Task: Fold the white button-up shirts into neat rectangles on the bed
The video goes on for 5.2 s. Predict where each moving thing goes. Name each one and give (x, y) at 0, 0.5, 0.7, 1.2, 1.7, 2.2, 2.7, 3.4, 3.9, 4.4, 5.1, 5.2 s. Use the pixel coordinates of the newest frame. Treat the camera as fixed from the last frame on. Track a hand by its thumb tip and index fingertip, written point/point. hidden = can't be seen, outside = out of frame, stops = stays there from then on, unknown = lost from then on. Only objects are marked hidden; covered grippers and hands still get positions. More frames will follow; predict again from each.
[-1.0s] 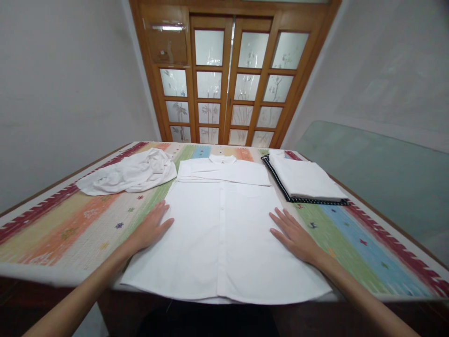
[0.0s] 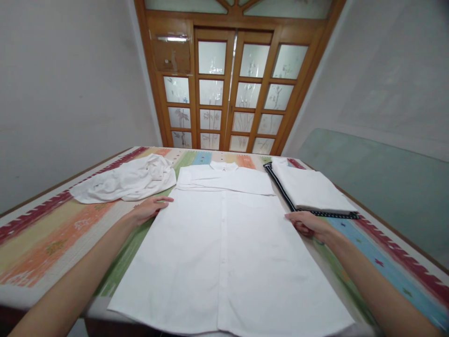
left hand: (172, 206)/(173, 202) (169, 211)/(172, 206) (168, 212)/(170, 206) (169, 210)/(168, 209) (170, 210)/(168, 207) (170, 206)/(167, 204) (166, 214)/(165, 209) (168, 203)/(164, 207) (171, 205)/(167, 209) (171, 209)/(163, 211) (158, 222)/(161, 209) (158, 218)/(160, 208)
right hand: (284, 216)/(294, 222) (286, 219)/(283, 211) (286, 219)/(281, 212) (285, 217)/(284, 216) (284, 216)/(284, 214) (284, 214)/(285, 216) (287, 220)/(284, 215) (288, 214)/(288, 216) (283, 213)/(287, 208) (283, 216)/(287, 213) (300, 233)/(297, 223) (302, 230)/(299, 223)

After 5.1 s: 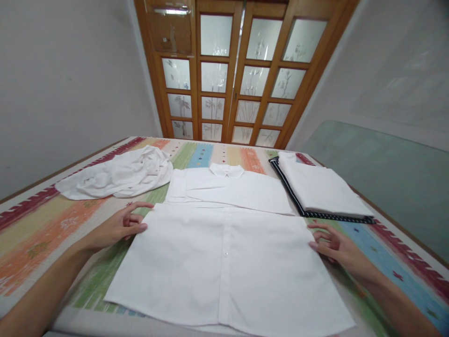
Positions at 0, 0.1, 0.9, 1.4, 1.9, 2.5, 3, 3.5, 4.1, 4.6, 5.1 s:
white button-up shirt: (227, 236) (227, 234) (226, 217) (227, 207) (226, 197) (225, 197) (225, 197) (226, 198) (225, 198) (226, 199) (225, 221)
left hand: (149, 226)/(154, 208) (149, 221)/(154, 207) (156, 213)/(157, 197) (158, 203)/(158, 186) (169, 186)/(163, 178) (164, 210)/(156, 202) (165, 214)/(160, 205) (165, 217)/(159, 205) (162, 222)/(156, 221) (160, 218)/(156, 219) (142, 256)/(137, 256)
right hand: (310, 241)/(306, 228) (313, 238)/(308, 227) (301, 226)/(299, 209) (301, 208)/(299, 197) (287, 192)/(290, 190) (290, 221)/(297, 208) (294, 224)/(300, 216) (296, 224)/(301, 215) (300, 230)/(302, 215) (300, 233)/(299, 217) (314, 263)/(311, 244)

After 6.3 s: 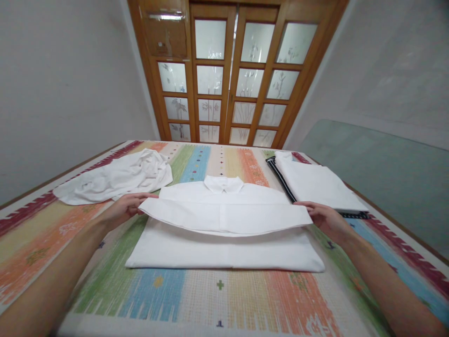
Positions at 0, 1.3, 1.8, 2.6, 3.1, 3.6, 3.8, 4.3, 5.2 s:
left hand: (149, 203)/(156, 200) (166, 191)/(163, 194) (163, 193)/(160, 187) (216, 209)/(221, 201) (204, 205)/(203, 195) (186, 201)/(185, 192) (197, 209)/(191, 196) (223, 265)/(225, 225) (202, 231)/(207, 218)
right hand: (303, 210)/(295, 207) (283, 197)/(283, 202) (288, 202)/(287, 200) (220, 235)/(217, 214) (257, 204)/(264, 194) (263, 204)/(273, 195) (255, 207)/(264, 197) (231, 263)/(225, 226) (234, 235)/(240, 216)

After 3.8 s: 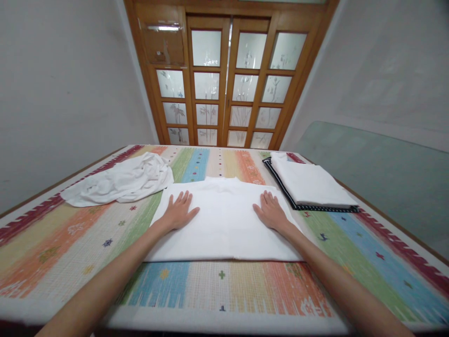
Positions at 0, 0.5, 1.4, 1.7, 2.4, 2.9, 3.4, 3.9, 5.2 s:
left hand: (198, 208)/(192, 196) (224, 258)/(225, 222) (204, 227)/(208, 215) (201, 217)/(204, 207) (202, 219)/(204, 207) (241, 267)/(240, 221) (232, 266)/(233, 225) (232, 263)/(230, 259) (227, 254)/(234, 244)
right hand: (253, 205)/(261, 195) (231, 255)/(225, 222) (234, 230)/(239, 213) (199, 235)/(203, 213) (252, 251)/(241, 232) (237, 264)/(234, 219) (246, 260)/(242, 221) (242, 266)/(238, 251) (250, 255)/(236, 246)

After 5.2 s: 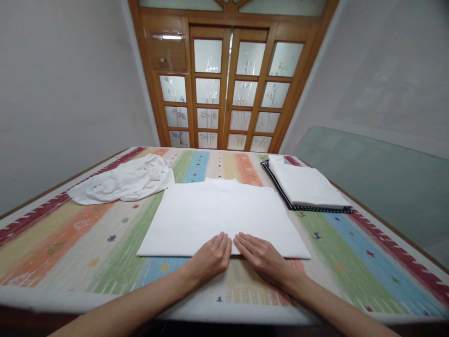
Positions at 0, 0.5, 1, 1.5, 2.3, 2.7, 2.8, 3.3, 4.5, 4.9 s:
white button-up shirt: (222, 217) (222, 217) (222, 217) (222, 217) (218, 219) (221, 221) (222, 221) (228, 219) (217, 226) (216, 225)
left hand: (224, 250)/(231, 242) (150, 247)/(182, 231) (138, 248)/(166, 230) (192, 231)/(194, 215) (189, 221)/(189, 207) (192, 204)/(195, 196) (193, 198)/(197, 192) (197, 185)/(207, 181) (208, 198)/(206, 191) (209, 207)/(208, 197)
right hand: (246, 250)/(233, 243) (298, 251)/(272, 238) (310, 256)/(282, 240) (243, 233)/(233, 217) (218, 190)/(220, 183) (227, 190)/(232, 183) (230, 191)/(234, 184) (233, 223)/(228, 205) (208, 193)/(205, 186) (219, 186)/(220, 180)

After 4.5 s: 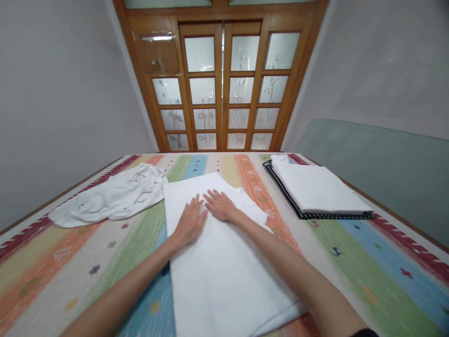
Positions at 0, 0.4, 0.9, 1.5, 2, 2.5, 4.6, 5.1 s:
white button-up shirt: (219, 242) (217, 240) (222, 234) (221, 236) (222, 236) (222, 233) (224, 231) (224, 224)
left hand: (206, 211)/(204, 202) (207, 222)/(207, 209) (210, 209)/(213, 201) (181, 198)/(179, 195) (193, 214)/(193, 203) (190, 208)/(188, 195) (187, 198)/(182, 200) (192, 202)/(186, 191)
right hand: (206, 204)/(204, 196) (219, 194)/(220, 186) (243, 193)/(244, 187) (263, 200)/(264, 195) (252, 214)/(248, 201) (254, 207)/(251, 191) (252, 197)/(258, 195) (251, 192)/(255, 190)

